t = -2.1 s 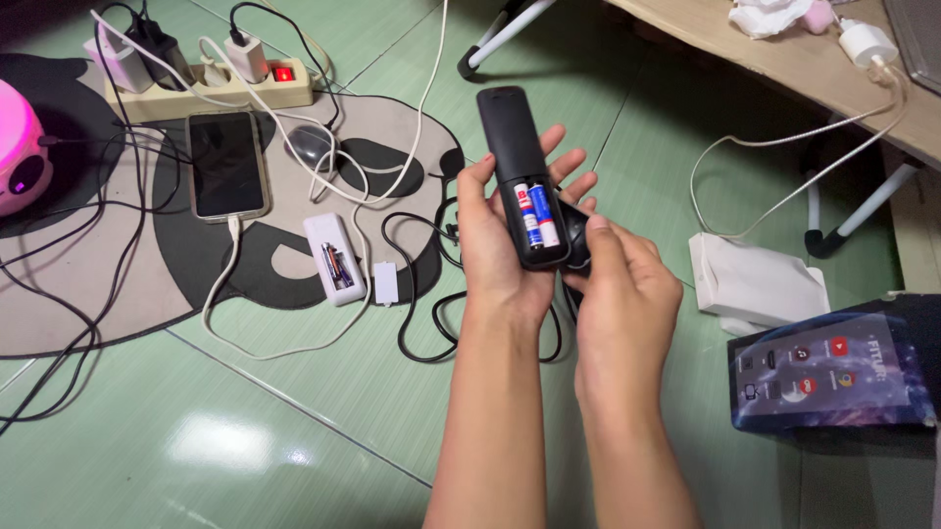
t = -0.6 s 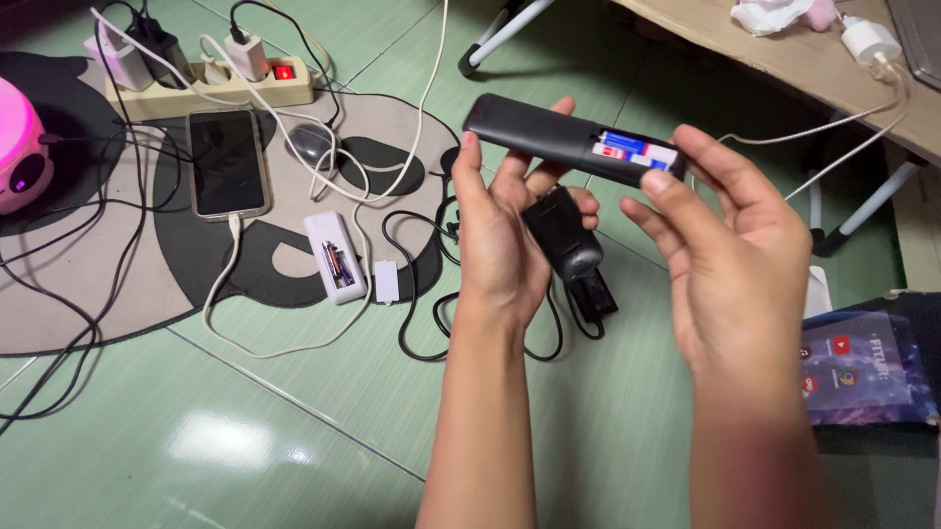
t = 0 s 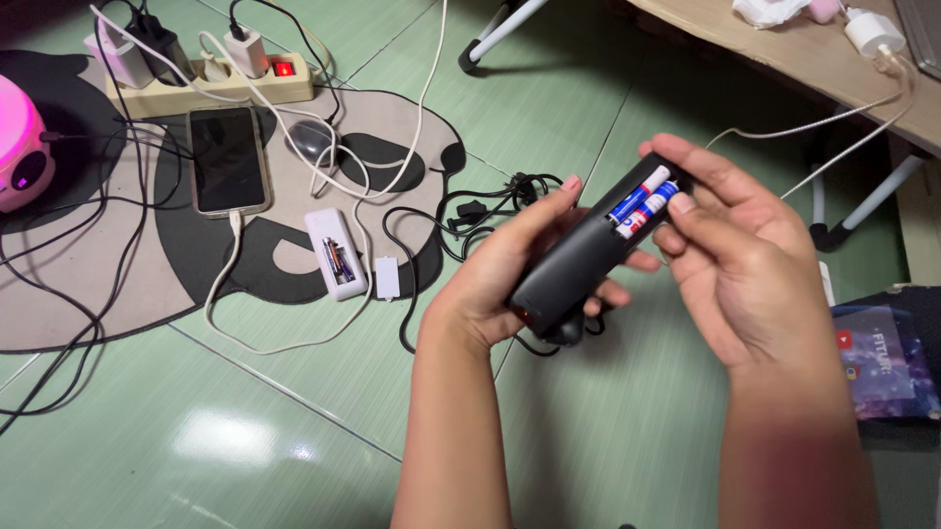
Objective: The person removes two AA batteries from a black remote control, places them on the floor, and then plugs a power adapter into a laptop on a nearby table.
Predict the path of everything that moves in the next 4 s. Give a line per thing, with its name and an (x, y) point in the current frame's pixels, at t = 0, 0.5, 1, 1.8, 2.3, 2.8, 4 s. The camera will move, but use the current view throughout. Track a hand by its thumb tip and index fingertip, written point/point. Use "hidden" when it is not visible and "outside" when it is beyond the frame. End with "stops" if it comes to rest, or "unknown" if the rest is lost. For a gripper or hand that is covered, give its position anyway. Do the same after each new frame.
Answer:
black remote control: (598, 242) (544, 261) (546, 275) (574, 265) (547, 272) (542, 280) (554, 273)
blue and white battery: (647, 210) (582, 215) (573, 229) (601, 214) (569, 227) (564, 232) (580, 216)
blue and white battery: (638, 195) (572, 203) (560, 219) (589, 204) (559, 217) (552, 225) (567, 215)
left hand: (569, 177)/(621, 228) (524, 158)/(593, 245) (544, 173)/(583, 226) (570, 158)/(628, 181) (543, 175)/(572, 218) (537, 188)/(571, 226) (552, 178)/(592, 217)
right hand: (673, 202)/(660, 146) (599, 202)/(591, 161) (595, 209)/(590, 175) (624, 189)/(618, 176) (579, 216)/(575, 191) (575, 221)/(570, 203) (592, 208)/(589, 189)

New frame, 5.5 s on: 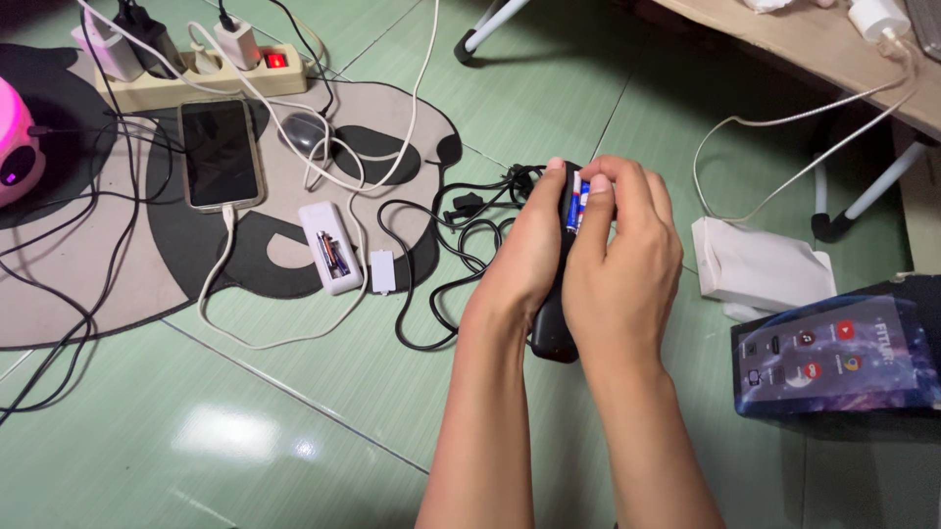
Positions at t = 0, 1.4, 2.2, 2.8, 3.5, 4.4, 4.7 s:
black remote control: (560, 264) (565, 251) (564, 254) (562, 223) (549, 205) (574, 174) (547, 136)
blue and white battery: (584, 203) (590, 197) (582, 188) (568, 159) (530, 148) (537, 202) (535, 169)
blue and white battery: (573, 201) (578, 188) (572, 189) (550, 156) (518, 154) (547, 214) (548, 179)
black battery cover: hidden hidden hidden hidden hidden (518, 290) (537, 267)
left hand: (556, 160)/(604, 198) (554, 150)/(603, 190) (549, 154)/(599, 201) (515, 125)/(598, 173) (491, 105)/(550, 126) (531, 149)/(604, 207) (517, 134)/(565, 171)
right hand: (603, 177)/(593, 171) (622, 163)/(601, 165) (605, 160)/(591, 164) (611, 143)/(636, 147) (557, 212)/(562, 186) (590, 163)/(617, 100) (557, 159)/(557, 153)

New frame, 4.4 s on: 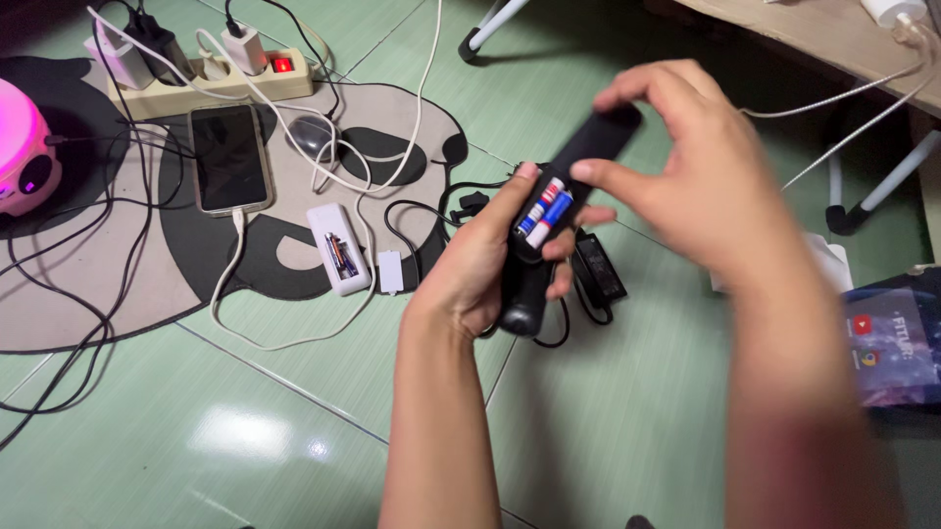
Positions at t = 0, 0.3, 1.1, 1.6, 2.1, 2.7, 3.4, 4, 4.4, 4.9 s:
black remote control: (575, 179) (548, 144) (547, 109) (548, 119) (546, 136) (545, 136) (514, 150) (513, 165) (502, 165) (492, 157)
blue and white battery: (540, 207) (537, 176) (534, 156) (540, 167) (538, 179) (545, 176) (530, 184) (618, 198) (593, 229) (600, 219)
blue and white battery: (550, 219) (550, 185) (548, 169) (551, 172) (549, 184) (552, 191) (517, 192) (517, 205) (526, 189) (549, 169)
black battery cover: (523, 294) (542, 271) (539, 258) (540, 266) (545, 274) (548, 275) (524, 272) (522, 281) (532, 268) (527, 274)
left hand: (532, 157)/(605, 211) (518, 142)/(566, 177) (510, 119)/(553, 146) (514, 132)/(560, 157) (512, 144)/(555, 166) (532, 144)/(566, 179) (485, 143)/(538, 187) (471, 165)/(564, 183) (476, 157)/(549, 166) (512, 167)/(541, 143)
right hand: (590, 169)/(614, 107) (558, 165)/(558, 160) (557, 141)/(551, 131) (563, 118)/(564, 136) (563, 130)/(565, 140) (583, 134)/(576, 142) (549, 176)/(549, 169) (635, 167)/(623, 163) (596, 172)/(567, 181) (553, 197)/(561, 166)

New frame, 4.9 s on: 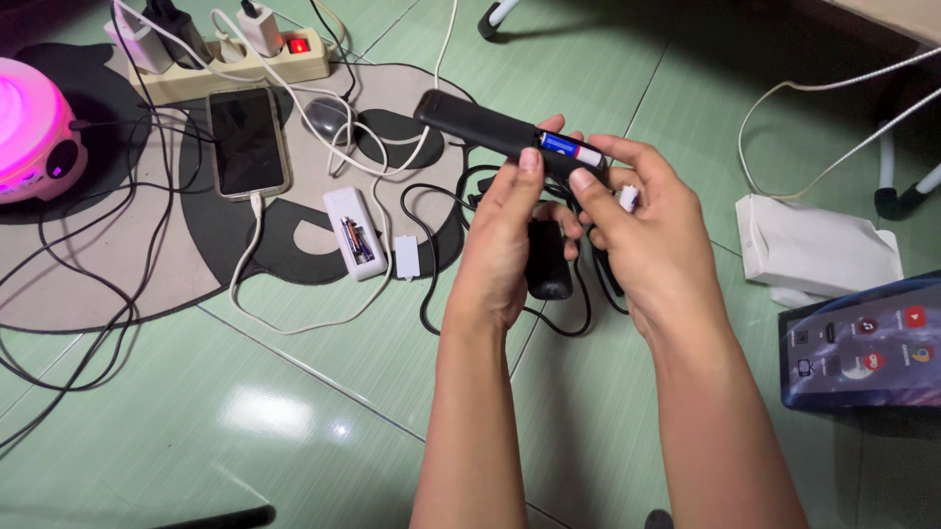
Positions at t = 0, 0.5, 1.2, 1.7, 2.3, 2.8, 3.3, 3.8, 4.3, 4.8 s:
black remote control: (510, 137) (558, 189) (575, 222) (566, 231) (566, 231) (531, 262) (516, 275) (514, 276) (525, 266) (516, 238)
blue and white battery: (625, 201) (645, 206) (657, 187) (643, 200) (635, 199) (582, 230) (559, 240) (560, 239) (563, 225) (565, 211)
blue and white battery: (570, 148) (605, 151) (602, 161) (588, 171) (581, 171) (535, 205) (516, 223) (517, 224) (522, 215) (499, 180)
black battery cover: (547, 260) (506, 287) hidden hidden hidden hidden hidden hidden hidden hidden
left hand: (531, 147)/(562, 121) (417, 148)/(546, 183) (570, 142)/(612, 215) (560, 152)/(606, 210) (558, 142)/(598, 211) (512, 184)/(548, 227) (493, 203)/(534, 230) (492, 207)/(532, 237) (495, 201)/(545, 236) (466, 176)/(537, 165)
right hand: (575, 178)/(584, 145) (635, 164)/(633, 101) (628, 154)/(633, 129) (611, 160)/(612, 152) (602, 162)/(587, 149) (556, 200)/(544, 194) (537, 203)/(528, 197) (541, 200)/(531, 200) (540, 207)/(541, 204) (504, 199)/(512, 191)

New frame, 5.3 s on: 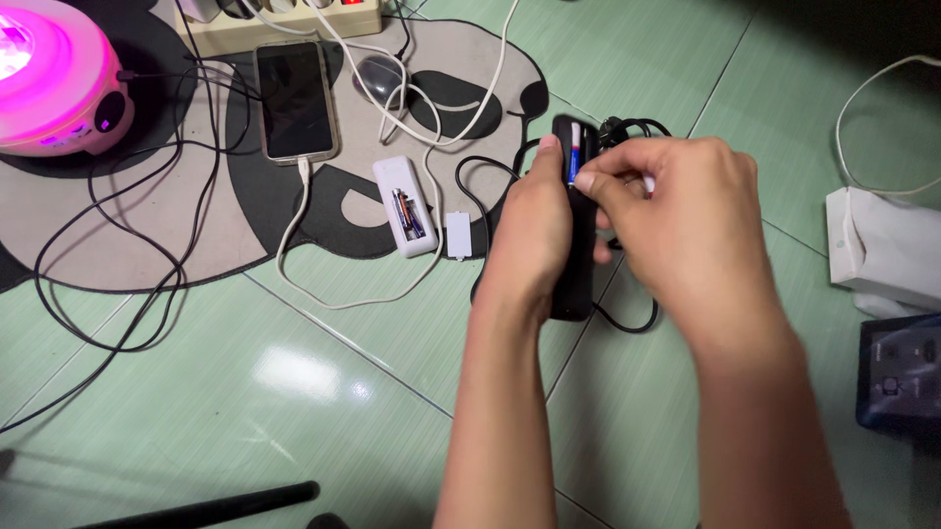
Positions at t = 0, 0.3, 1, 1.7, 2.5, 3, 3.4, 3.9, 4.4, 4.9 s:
black remote control: (575, 217) (561, 249) (559, 246) (552, 247) (550, 245) (542, 258) (555, 253) (557, 250) stops
blue and white battery: (647, 185) (650, 204) (639, 218) (626, 223) (622, 223) (620, 220) (626, 220) stops
blue and white battery: (575, 153) (577, 185) (578, 183) (571, 187) (570, 181) (564, 196) (579, 189) (580, 187) (581, 186) (574, 179)
left hand: (544, 139)/(603, 190) (554, 173)/(586, 223) (557, 173)/(581, 227) (550, 172)/(582, 220) (553, 164)/(584, 215) (551, 178)/(573, 230) (572, 173)/(583, 234) (574, 172)/(583, 230) (573, 165)/(586, 223) (561, 167)/(582, 218)
right hand: (585, 179)/(589, 181) (592, 207)/(594, 209) (587, 219)/(589, 214) (579, 221)/(585, 218) (579, 212)/(591, 211) (566, 220)/(576, 235) (576, 217)/(591, 225) (585, 216)/(597, 220) (591, 209)/(602, 216) (571, 197)/(591, 203)

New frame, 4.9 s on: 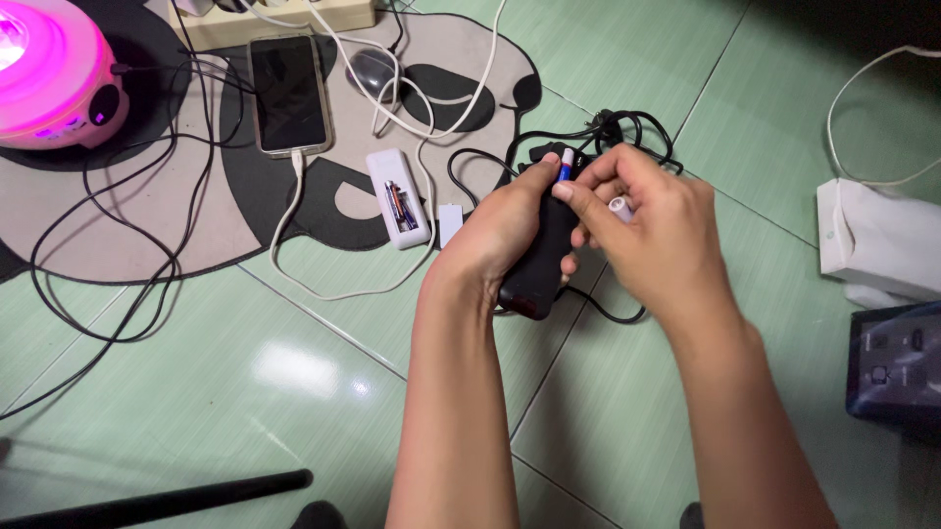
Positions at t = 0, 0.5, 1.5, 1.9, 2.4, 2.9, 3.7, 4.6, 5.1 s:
black remote control: (545, 235) (540, 233) (537, 228) (567, 183) (571, 184) (582, 204) (604, 209) (597, 196) (553, 198)
blue and white battery: (620, 209) (598, 211) (609, 210) (642, 181) (643, 181) (644, 180) (661, 164) (648, 179) (666, 185)
blue and white battery: (565, 170) (552, 171) (547, 168) (568, 123) (578, 132) (582, 141) (603, 157) (597, 141) (628, 136)
left hand: (551, 158)/(573, 210) (543, 155)/(571, 203) (532, 150)/(567, 195) (542, 110)/(606, 110) (552, 124)/(607, 125) (556, 138)/(619, 141) (573, 124)/(603, 132) (572, 138)/(601, 186) (514, 130)/(584, 135)
right hand: (561, 187)/(581, 194) (560, 181)/(568, 190) (563, 173)/(564, 170) (558, 152)/(568, 157) (582, 157)/(592, 168) (578, 158)/(592, 169) (602, 127)/(610, 141) (601, 170)/(606, 184) (619, 156)/(612, 182)

